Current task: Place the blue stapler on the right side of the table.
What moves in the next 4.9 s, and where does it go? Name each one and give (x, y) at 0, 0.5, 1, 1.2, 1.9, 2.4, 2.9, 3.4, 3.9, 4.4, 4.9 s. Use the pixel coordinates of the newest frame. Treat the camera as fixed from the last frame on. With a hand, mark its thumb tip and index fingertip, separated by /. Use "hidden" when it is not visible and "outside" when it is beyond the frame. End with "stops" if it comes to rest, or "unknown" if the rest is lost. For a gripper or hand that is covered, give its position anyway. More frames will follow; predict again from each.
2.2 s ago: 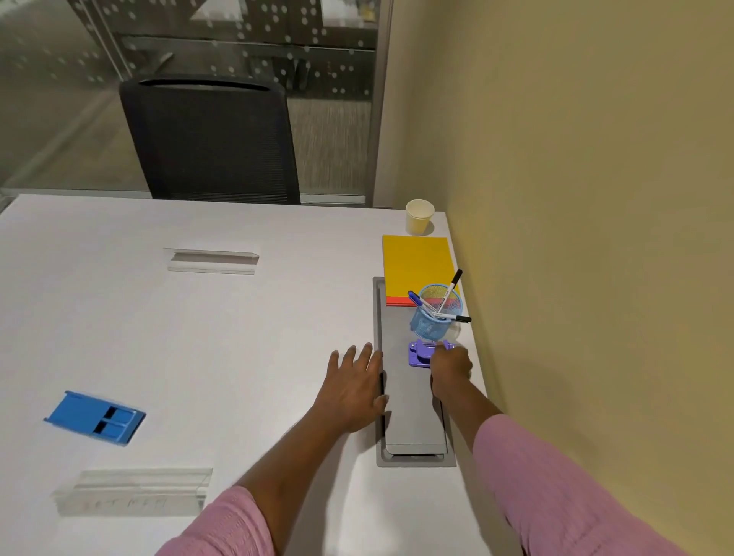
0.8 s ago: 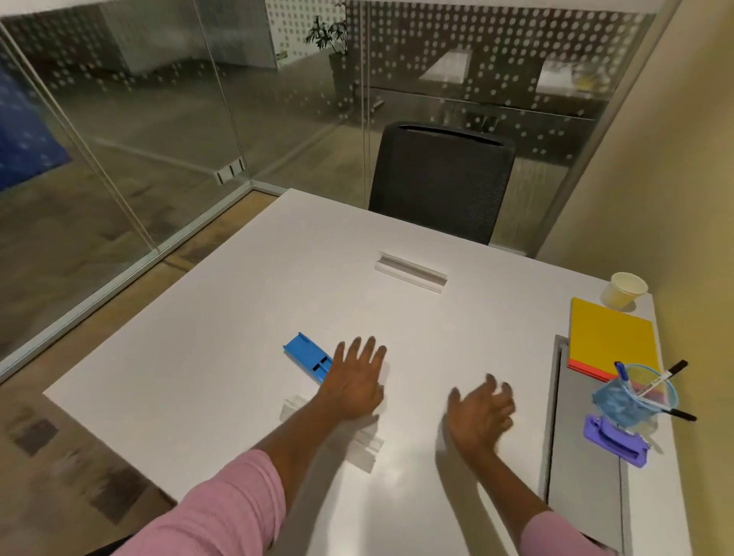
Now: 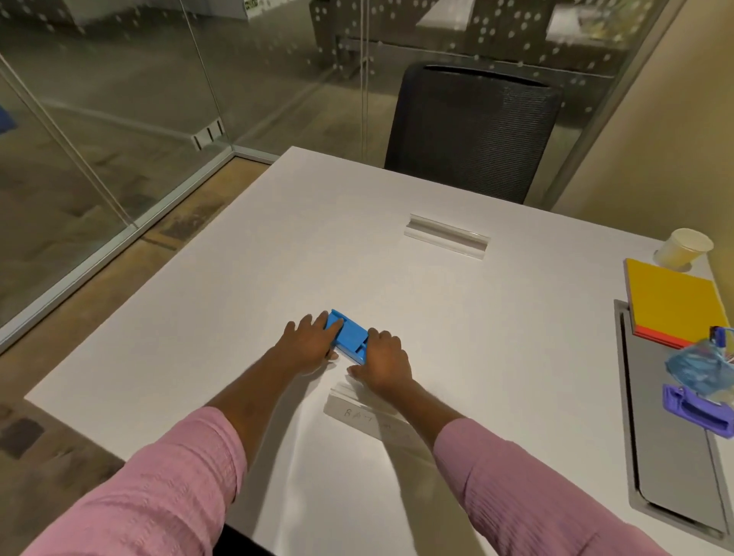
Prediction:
blue stapler: (347, 336) (372, 336) (518, 360) (593, 386) (720, 454) (704, 455) (730, 458) stops
left hand: (333, 352)/(337, 317) (363, 347)/(357, 302) (511, 378)/(498, 335) (603, 402)/(575, 355) (725, 479)/(703, 423) (705, 487)/(692, 422) (644, 454)/(625, 377) outside unknown
right hand: (348, 367)/(367, 341) (391, 357)/(393, 327) (552, 386)/(553, 346) (622, 412)/(628, 375) unknown

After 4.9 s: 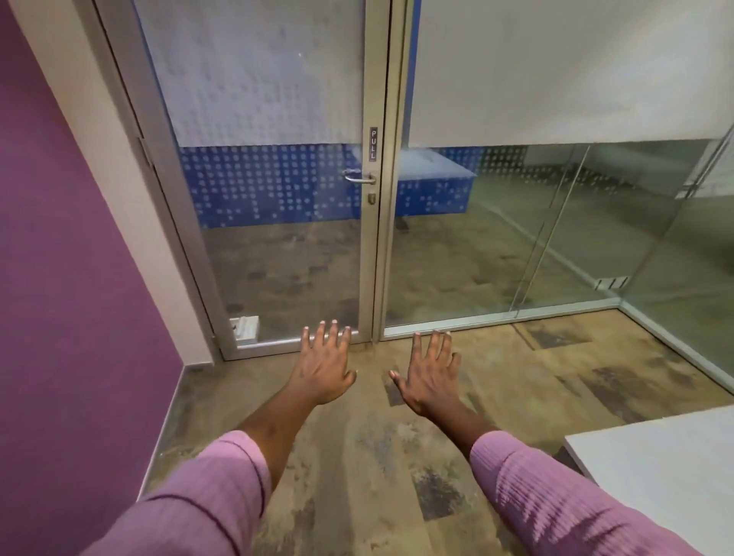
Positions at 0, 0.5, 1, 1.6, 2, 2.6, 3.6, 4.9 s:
left hand: (357, 369)/(345, 326) (413, 282)/(413, 256) (508, 251)/(516, 231) (605, 233)/(617, 217) (665, 234)/(683, 222) outside outside unknown
right hand: (392, 367)/(421, 333) (446, 288)/(475, 276) (536, 263)/(568, 258) (625, 244)/(661, 245) (683, 243)/(723, 246) outside outside unknown

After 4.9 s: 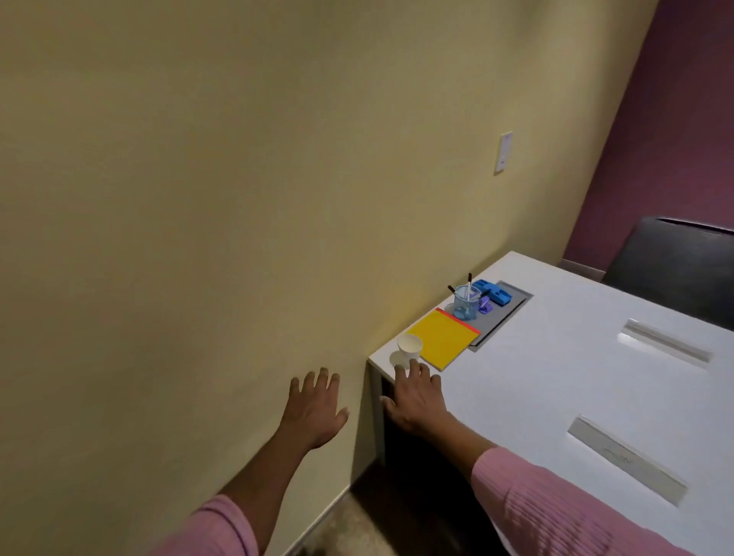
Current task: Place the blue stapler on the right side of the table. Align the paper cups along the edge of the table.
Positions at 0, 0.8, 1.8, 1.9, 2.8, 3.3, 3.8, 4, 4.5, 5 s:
white paper cup: (409, 345) (409, 345) (409, 345) (409, 345) (409, 345) (413, 348) (411, 348) (411, 346) (415, 334) (440, 324)
left hand: (348, 405)/(335, 371) (405, 354)/(406, 327) (409, 354)/(415, 336) (410, 354)/(415, 336) (404, 355)/(409, 340) (407, 360)/(409, 340) (405, 360)/(408, 340) (405, 359)/(408, 339) (414, 351)/(417, 322) (431, 340)/(438, 305)
right hand: (382, 395)/(401, 369) (422, 346)/(419, 338) (422, 362)/(424, 358) (421, 358)/(423, 357) (414, 364)/(416, 356) (422, 341)/(427, 341) (421, 345)/(424, 347) (421, 343)/(424, 346) (423, 336)/(424, 341) (452, 331)/(450, 332)

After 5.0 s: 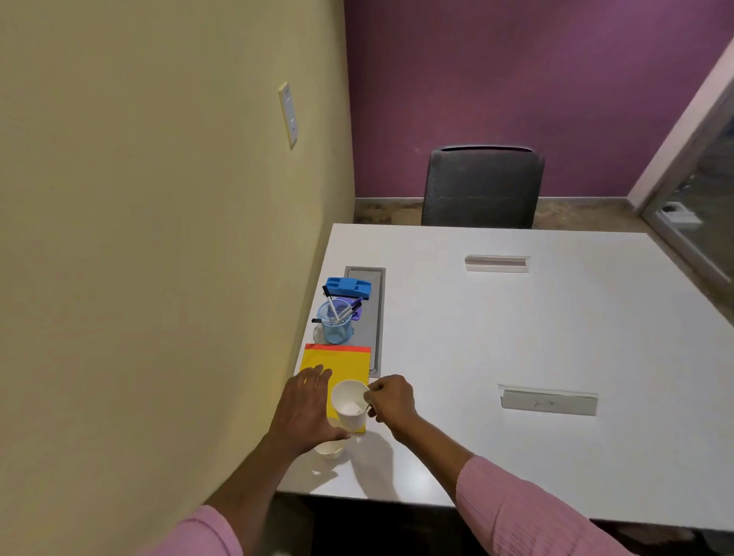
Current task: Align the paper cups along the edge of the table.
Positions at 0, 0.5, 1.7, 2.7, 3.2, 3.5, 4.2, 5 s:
white paper cup: (350, 402) (446, 374) (635, 387) (609, 397) (615, 396) stops
left hand: (353, 435)/(328, 371) (433, 410)/(417, 339) (608, 401)/(569, 350) (595, 408)/(561, 355) (584, 418)/(542, 365) (544, 424)/(503, 365) (382, 458)/(342, 405) (345, 449)/(314, 402)
right hand: (369, 401)/(366, 403) (471, 379)/(464, 378) (671, 395)/(657, 392) (650, 399)/(639, 396) (651, 381)/(650, 383) (585, 396)/(595, 381) (394, 432)/(398, 391) (349, 418)/(358, 428)

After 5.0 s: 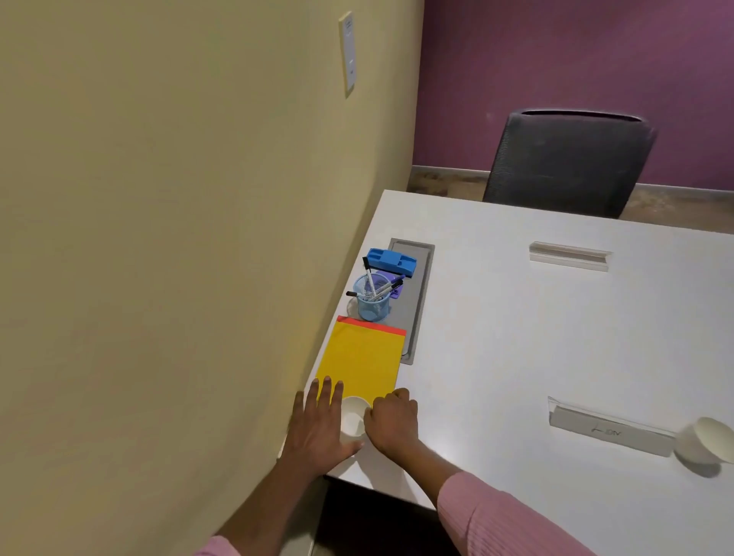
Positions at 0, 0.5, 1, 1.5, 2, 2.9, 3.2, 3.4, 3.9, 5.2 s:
white paper cup: (354, 418) (458, 414) outside outside outside outside outside outside outside (674, 52)
left hand: (364, 438)/(338, 381) (442, 453)/(418, 386) outside/(684, 444) outside outside outside outside outside outside (671, 63)/(648, 60)
right hand: (372, 405)/(380, 416) (484, 413)/(486, 432) outside outside outside outside outside outside outside (672, 46)/(684, 50)

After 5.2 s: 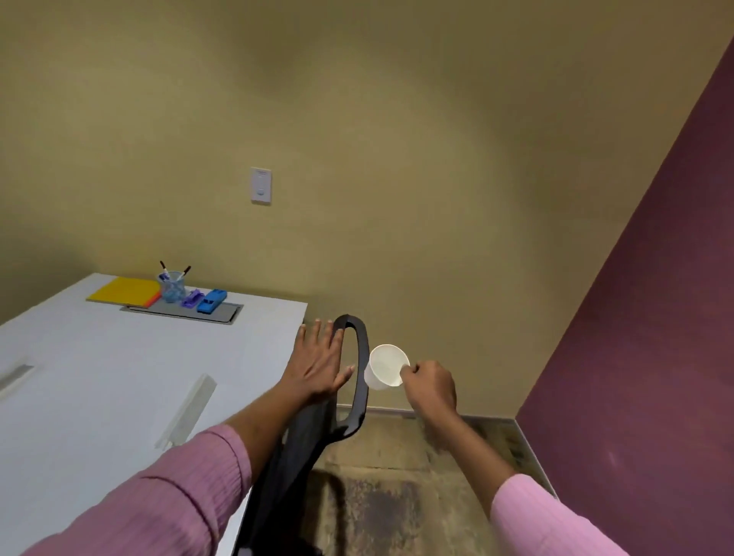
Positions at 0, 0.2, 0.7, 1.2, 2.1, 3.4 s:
white paper cup: (385, 367) (366, 329) (330, 291) (308, 290) (241, 322) (217, 354)
left hand: (354, 362)/(336, 328) (338, 337)/(320, 309) (312, 322)/(283, 298) (289, 331)/(255, 315) (241, 357)/(205, 351) (225, 375)/(189, 378)
right hand: (409, 371)/(414, 391) (387, 332)/(396, 347) (343, 289)/(355, 297) (318, 287)/(327, 290) (249, 315)/(258, 314) (222, 344)/(230, 348)

